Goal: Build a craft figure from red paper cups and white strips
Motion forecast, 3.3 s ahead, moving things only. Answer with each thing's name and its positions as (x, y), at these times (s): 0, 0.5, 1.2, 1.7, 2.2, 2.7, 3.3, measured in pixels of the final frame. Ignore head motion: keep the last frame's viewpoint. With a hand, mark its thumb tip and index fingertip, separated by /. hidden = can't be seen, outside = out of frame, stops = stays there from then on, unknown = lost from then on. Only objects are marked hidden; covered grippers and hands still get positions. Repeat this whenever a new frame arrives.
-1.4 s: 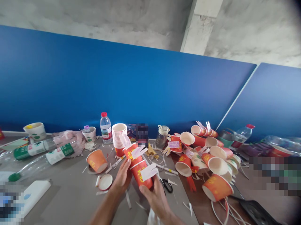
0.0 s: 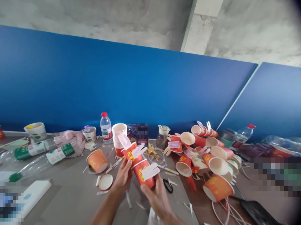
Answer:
left hand: (131, 158)/(133, 155) (131, 159)/(135, 155) (133, 160)/(137, 156) (133, 160)/(137, 157) (133, 159)/(138, 158) (132, 158)/(137, 158) (139, 164)/(136, 154)

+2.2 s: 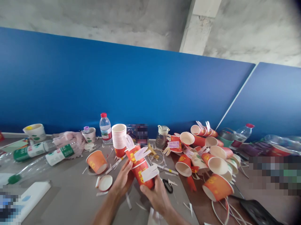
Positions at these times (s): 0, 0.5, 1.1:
left hand: (133, 160)/(137, 159) (132, 158)/(136, 159) (139, 164)/(136, 155)

